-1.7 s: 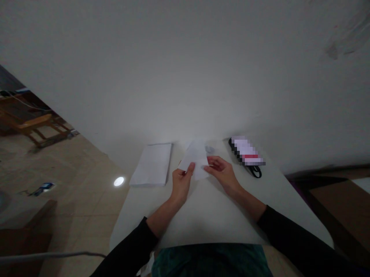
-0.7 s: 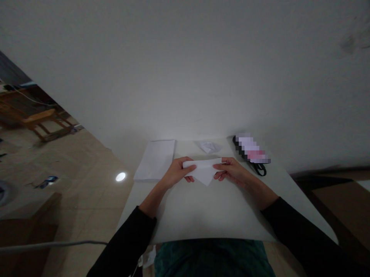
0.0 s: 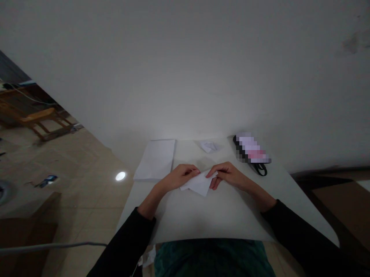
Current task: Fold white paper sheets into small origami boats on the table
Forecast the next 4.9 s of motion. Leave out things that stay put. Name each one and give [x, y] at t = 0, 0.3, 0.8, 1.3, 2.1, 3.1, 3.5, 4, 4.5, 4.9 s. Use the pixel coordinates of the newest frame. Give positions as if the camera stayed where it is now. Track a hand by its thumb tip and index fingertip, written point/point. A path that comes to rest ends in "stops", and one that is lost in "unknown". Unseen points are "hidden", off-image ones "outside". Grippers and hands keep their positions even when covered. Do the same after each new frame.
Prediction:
folded white paper sheet: [201, 183] [202, 181] [201, 185] [200, 182] [197, 160] [204, 169] [203, 165] [207, 162] [199, 162] [201, 160]
left hand: [200, 172]/[197, 179] [200, 173]/[194, 181] [204, 175]/[201, 179] [203, 175]/[198, 180] [198, 163]/[192, 157] [198, 169]/[200, 169] [193, 166]/[198, 166] [202, 165]/[202, 159] [204, 169]/[204, 164] [209, 170]/[204, 164]
right hand: [213, 175]/[208, 178] [214, 171]/[211, 175] [203, 177]/[203, 172] [206, 170]/[205, 175] [201, 174]/[203, 175] [213, 175]/[208, 173] [214, 171]/[208, 169] [216, 172]/[210, 168] [209, 170]/[209, 171] [209, 167]/[216, 165]

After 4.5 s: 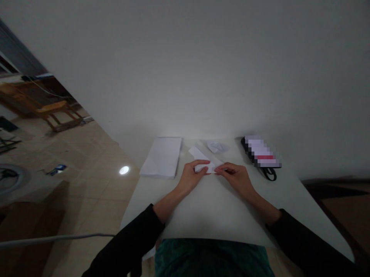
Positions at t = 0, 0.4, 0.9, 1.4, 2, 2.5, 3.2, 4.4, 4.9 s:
folded white paper sheet: [206, 162] [208, 159] [206, 159] [205, 160] [211, 159] [216, 152] [216, 159] [210, 155] [200, 161]
left hand: [210, 168]/[211, 163] [215, 170]/[211, 164] [214, 168]/[208, 162] [210, 166]/[205, 160] [210, 167]/[208, 156] [200, 158]/[199, 156] [198, 161]/[199, 162] [197, 156]/[191, 147] [208, 162]/[213, 160]
right hand: [216, 170]/[216, 171] [216, 166]/[223, 165] [219, 167]/[228, 159] [217, 170]/[217, 159] [224, 167]/[220, 165] [235, 155]/[233, 154] [231, 162]/[230, 160] [223, 162]/[228, 155] [223, 161]/[215, 167]

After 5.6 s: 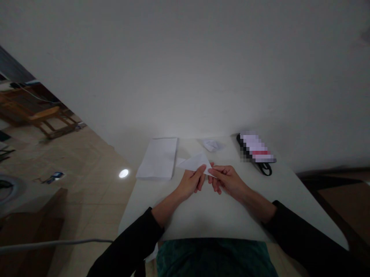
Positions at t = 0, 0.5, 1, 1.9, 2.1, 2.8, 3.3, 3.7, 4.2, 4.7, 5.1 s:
folded white paper sheet: [198, 163] [205, 158] [207, 156] [209, 156] [210, 154] [203, 164] [203, 168] [204, 170] [206, 173] [211, 178] [213, 176]
left hand: [205, 165]/[214, 168] [200, 159]/[203, 172] [194, 155]/[196, 152] [198, 158]/[198, 157] [197, 157]/[196, 155] [201, 165]/[200, 159] [199, 163]/[205, 167] [199, 162]/[204, 168] [205, 171]/[212, 170] [208, 171]/[215, 165] [209, 174]/[218, 161]
right hand: [210, 169]/[210, 181] [217, 162]/[215, 168] [218, 160]/[217, 162] [220, 158]/[220, 160] [221, 157]/[219, 157] [213, 169]/[214, 168] [210, 173]/[207, 173] [208, 176]/[207, 175] [211, 172]/[207, 172] [213, 171]/[210, 170] [215, 171]/[211, 165]

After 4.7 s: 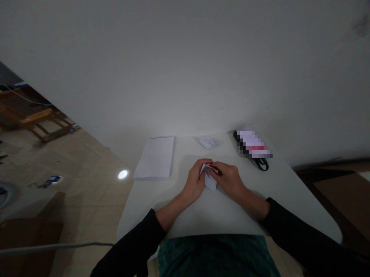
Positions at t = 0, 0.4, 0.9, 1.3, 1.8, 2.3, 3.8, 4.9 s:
folded white paper sheet: [209, 176] [210, 173] [205, 166] [203, 161] [210, 166] [203, 172] stops
left hand: [205, 169]/[212, 163] [206, 172]/[214, 159] [198, 161]/[204, 159] [205, 166]/[202, 154] [208, 168]/[205, 150] [200, 162]/[200, 159] [203, 185]/[202, 175] [201, 168]/[198, 169]
right hand: [210, 169]/[207, 168] [212, 169]/[208, 163] [209, 168]/[205, 157] [210, 169]/[204, 165] [213, 159]/[217, 152] [207, 168]/[207, 168] [212, 184]/[206, 169] [209, 167]/[212, 170]

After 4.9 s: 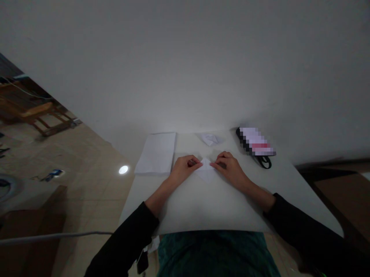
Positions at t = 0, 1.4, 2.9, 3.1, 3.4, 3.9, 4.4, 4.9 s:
folded white paper sheet: [206, 168] [211, 172] [195, 175] [197, 177] [202, 168] [205, 164] [204, 160] [204, 160]
left hand: [202, 164]/[200, 165] [213, 185]/[210, 169] [200, 163]/[198, 158] [201, 163]/[200, 155] [197, 164]/[202, 159] [203, 173]/[205, 170] [201, 161]/[200, 164] [202, 161]/[201, 156]
right hand: [211, 163]/[214, 167] [221, 179]/[212, 169] [207, 174]/[200, 168] [209, 177]/[201, 177] [211, 171]/[206, 171] [210, 171]/[207, 172] [210, 161]/[213, 164] [210, 161]/[214, 164]

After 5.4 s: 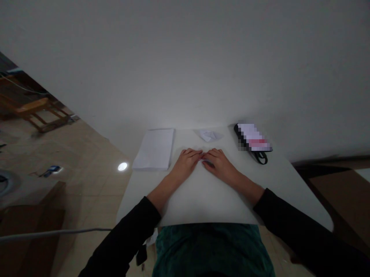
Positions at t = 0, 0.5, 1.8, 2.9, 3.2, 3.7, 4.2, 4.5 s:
folded white paper sheet: [202, 158] [202, 158] [199, 155] [203, 152] [205, 151] [204, 150] [203, 154] [207, 155]
left hand: [202, 159]/[206, 157] [191, 160]/[200, 162] [200, 145]/[199, 149] [202, 148]/[198, 149] [207, 156]/[201, 151] [206, 154]/[199, 151] [199, 151]/[198, 148] [206, 156]/[202, 151]
right hand: [204, 162]/[201, 161] [211, 164]/[204, 163] [197, 157]/[197, 160] [205, 153]/[203, 150] [205, 155]/[204, 150] [207, 152]/[204, 148] [207, 154]/[206, 148] [209, 155]/[206, 147]

